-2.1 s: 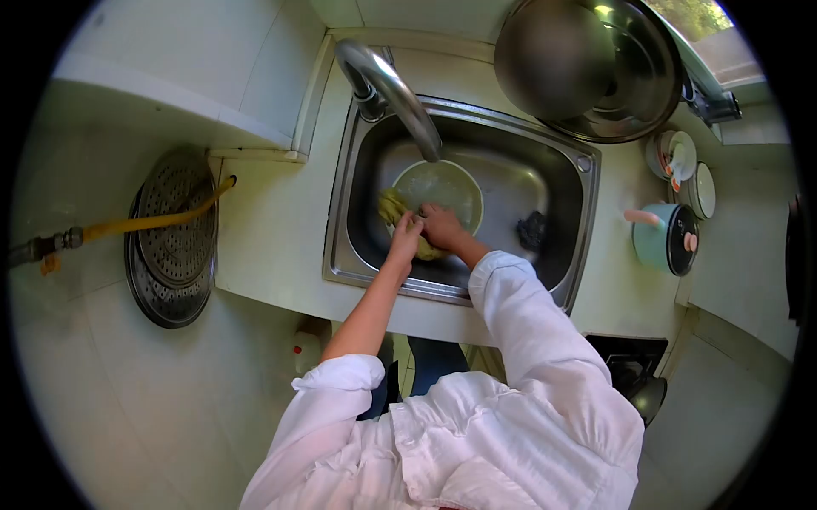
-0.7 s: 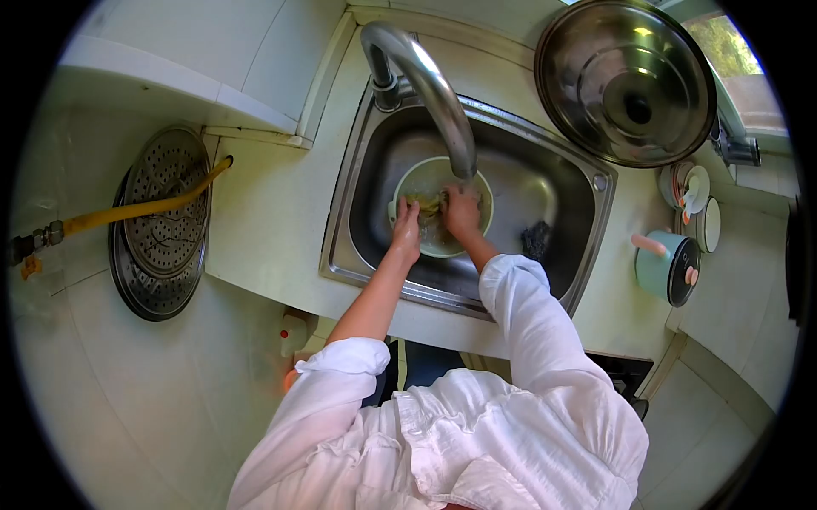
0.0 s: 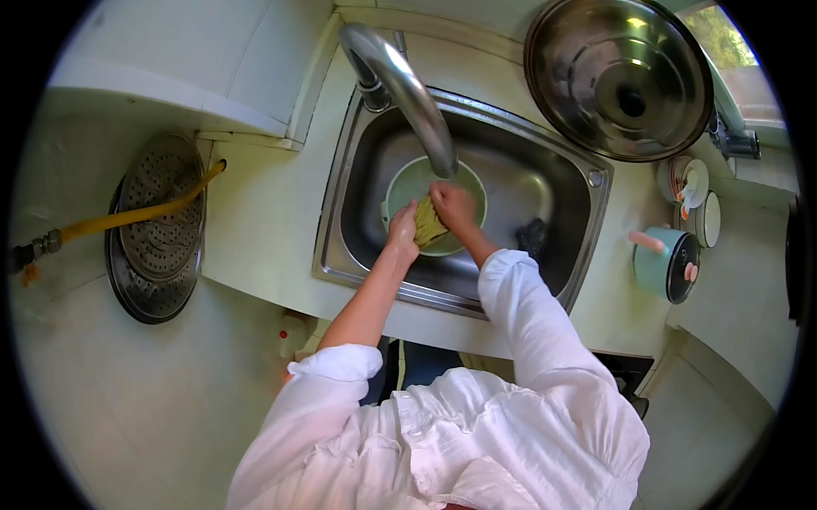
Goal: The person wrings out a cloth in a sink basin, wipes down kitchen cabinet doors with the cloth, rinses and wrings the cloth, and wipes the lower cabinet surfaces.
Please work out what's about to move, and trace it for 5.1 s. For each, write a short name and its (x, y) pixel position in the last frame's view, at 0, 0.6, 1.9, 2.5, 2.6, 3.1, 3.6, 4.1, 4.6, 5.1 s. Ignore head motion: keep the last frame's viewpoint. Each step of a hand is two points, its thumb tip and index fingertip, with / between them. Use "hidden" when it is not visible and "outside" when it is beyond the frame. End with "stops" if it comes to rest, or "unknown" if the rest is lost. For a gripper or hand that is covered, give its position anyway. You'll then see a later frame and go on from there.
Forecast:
yellow-green cleaning cloth: (429, 222) (416, 218) (420, 213) (417, 195) (428, 198) (448, 194) (434, 208) (449, 212) (447, 242) (459, 240)
left hand: (410, 198)/(416, 198) (409, 192)/(410, 190) (418, 191)/(424, 188) (418, 205)/(413, 190) (417, 197)/(414, 187) (429, 180)/(456, 189) (452, 226)/(457, 218) (463, 238)/(453, 233) (450, 223)/(446, 217) (437, 233)/(461, 221)
right hand: (431, 190)/(436, 191) (407, 223)/(408, 220) (408, 210)/(415, 212) (423, 222)/(419, 204) (424, 225)/(421, 211) (460, 188)/(455, 177) (476, 226)/(451, 213) (449, 211)/(443, 195) (447, 262)/(445, 252) (452, 266)/(448, 237)

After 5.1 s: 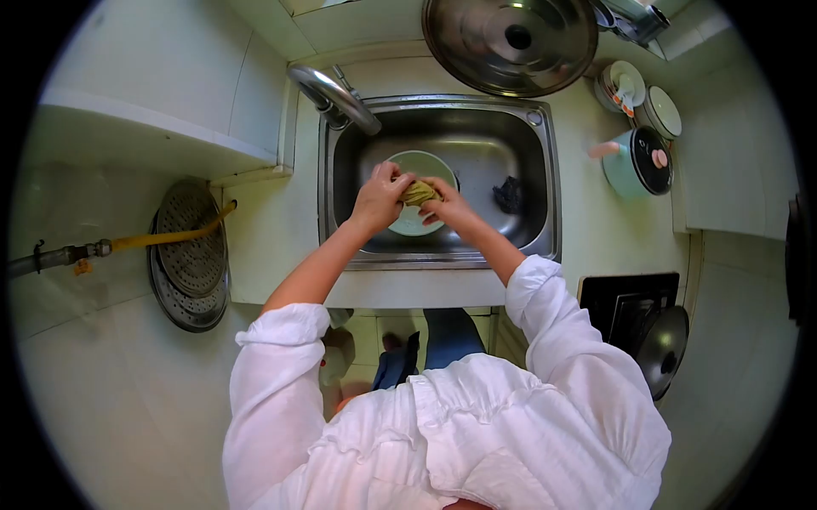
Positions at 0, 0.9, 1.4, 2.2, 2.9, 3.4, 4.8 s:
yellow-green cleaning cloth: (420, 194) (390, 384) (439, 371) (445, 324) (510, 295) (505, 291) (428, 285)
left hand: (402, 194)/(414, 176) (384, 390)/(384, 372) (439, 392)/(436, 368) (435, 314)/(437, 307) (450, 325)/(457, 323) (480, 307)/(491, 307) (426, 312)/(427, 308)
right hand: (421, 216)/(413, 196) (407, 392)/(416, 372) (423, 383)/(428, 370) (462, 325)/(467, 321) (502, 295)/(516, 294) (489, 278)/(495, 273) (404, 285)/(409, 274)

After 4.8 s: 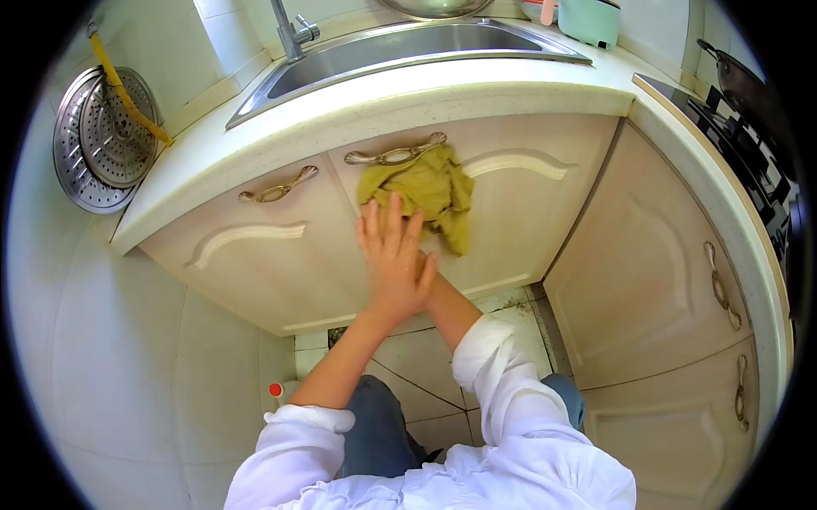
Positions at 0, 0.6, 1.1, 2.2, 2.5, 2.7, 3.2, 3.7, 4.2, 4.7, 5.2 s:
yellow-green cleaning cloth: (421, 189) (469, 166) (400, 163) (371, 196) (421, 184) (402, 191) (399, 207) (391, 167) (365, 212) (351, 204) (421, 222)
left hand: (433, 257)/(426, 212) (492, 249)/(486, 198) (442, 240)/(426, 197) (399, 251)/(380, 220) (427, 241)/(428, 212) (399, 245)/(403, 227) (430, 269)/(427, 245) (411, 240)/(402, 206) (434, 305)/(424, 281) (417, 260)/(389, 232) (430, 252)/(419, 234)
right hand: (382, 238)/(387, 210) (409, 234)/(411, 207) (383, 193)/(379, 165) (362, 232)/(363, 201) (386, 228)/(388, 198) (364, 229)/(366, 198) (385, 240)/(381, 217) (383, 189)/(378, 159) (356, 238)/(340, 198) (346, 222)/(328, 184) (426, 237)/(405, 209)

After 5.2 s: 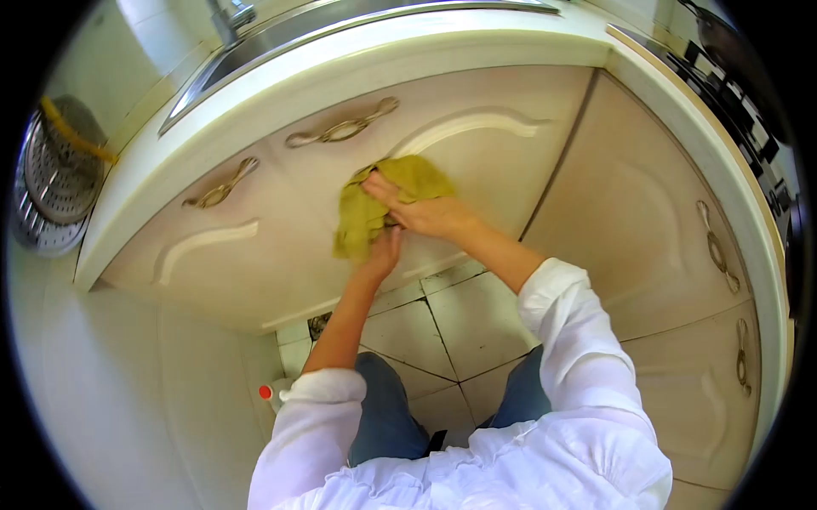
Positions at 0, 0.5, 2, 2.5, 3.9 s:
yellow-green cleaning cloth: (383, 198) (497, 152) (395, 236) (426, 177) (474, 198)
left hand: (397, 229)/(382, 211) (496, 172)/(509, 146) (381, 262)/(375, 231) (414, 204)/(407, 181) (450, 226)/(456, 197)
right hand: (390, 214)/(362, 187) (485, 167)/(491, 146) (397, 249)/(389, 231) (416, 185)/(415, 159) (453, 210)/(456, 195)

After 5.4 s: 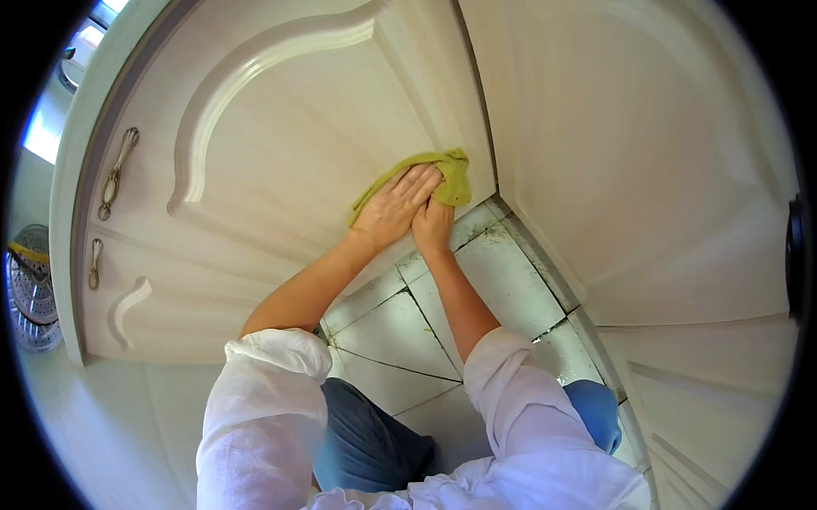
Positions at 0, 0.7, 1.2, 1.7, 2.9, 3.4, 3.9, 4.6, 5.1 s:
yellow-green cleaning cloth: (431, 178) (373, 52) (465, 172) (446, 218) (451, 208) (459, 203) (453, 207) (350, 290) (432, 227)
left hand: (419, 201)/(437, 173) (334, 98)/(339, 42) (447, 193)/(471, 166) (403, 257)/(424, 235) (428, 249)/(448, 224) (426, 252)/(446, 226) (430, 250)/(441, 223) (335, 321)/(341, 295) (403, 274)/(413, 248)
right hand: (419, 188)/(430, 167) (339, 81)/(341, 59) (447, 175)/(456, 157) (434, 220)/(442, 207) (471, 200)/(471, 200) (469, 198)/(471, 201) (469, 196)/(468, 194) (357, 279)/(356, 279) (446, 219)/(449, 216)

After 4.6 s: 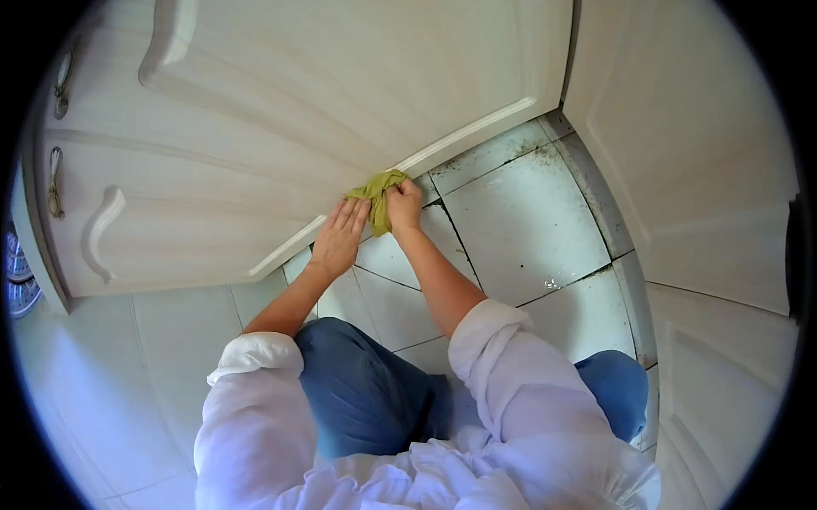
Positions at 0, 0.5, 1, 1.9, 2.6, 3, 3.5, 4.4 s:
yellow-green cleaning cloth: (378, 196) (487, 131) (436, 163) (276, 120) (369, 190) (372, 189) (319, 167) (125, 140)
left hand: (357, 233)/(367, 201) (447, 182)/(464, 151) (392, 201)/(412, 172) (276, 190)/(251, 155) (331, 229)/(336, 203) (334, 227)/(341, 203) (287, 202)/(285, 176) (147, 165)/(132, 134)
right hand: (388, 184)/(386, 184) (504, 124)/(506, 123) (451, 138)/(471, 140) (233, 186)/(232, 151) (356, 212)/(345, 193) (363, 211)/(352, 191) (311, 186)/(292, 165) (110, 171)/(86, 136)

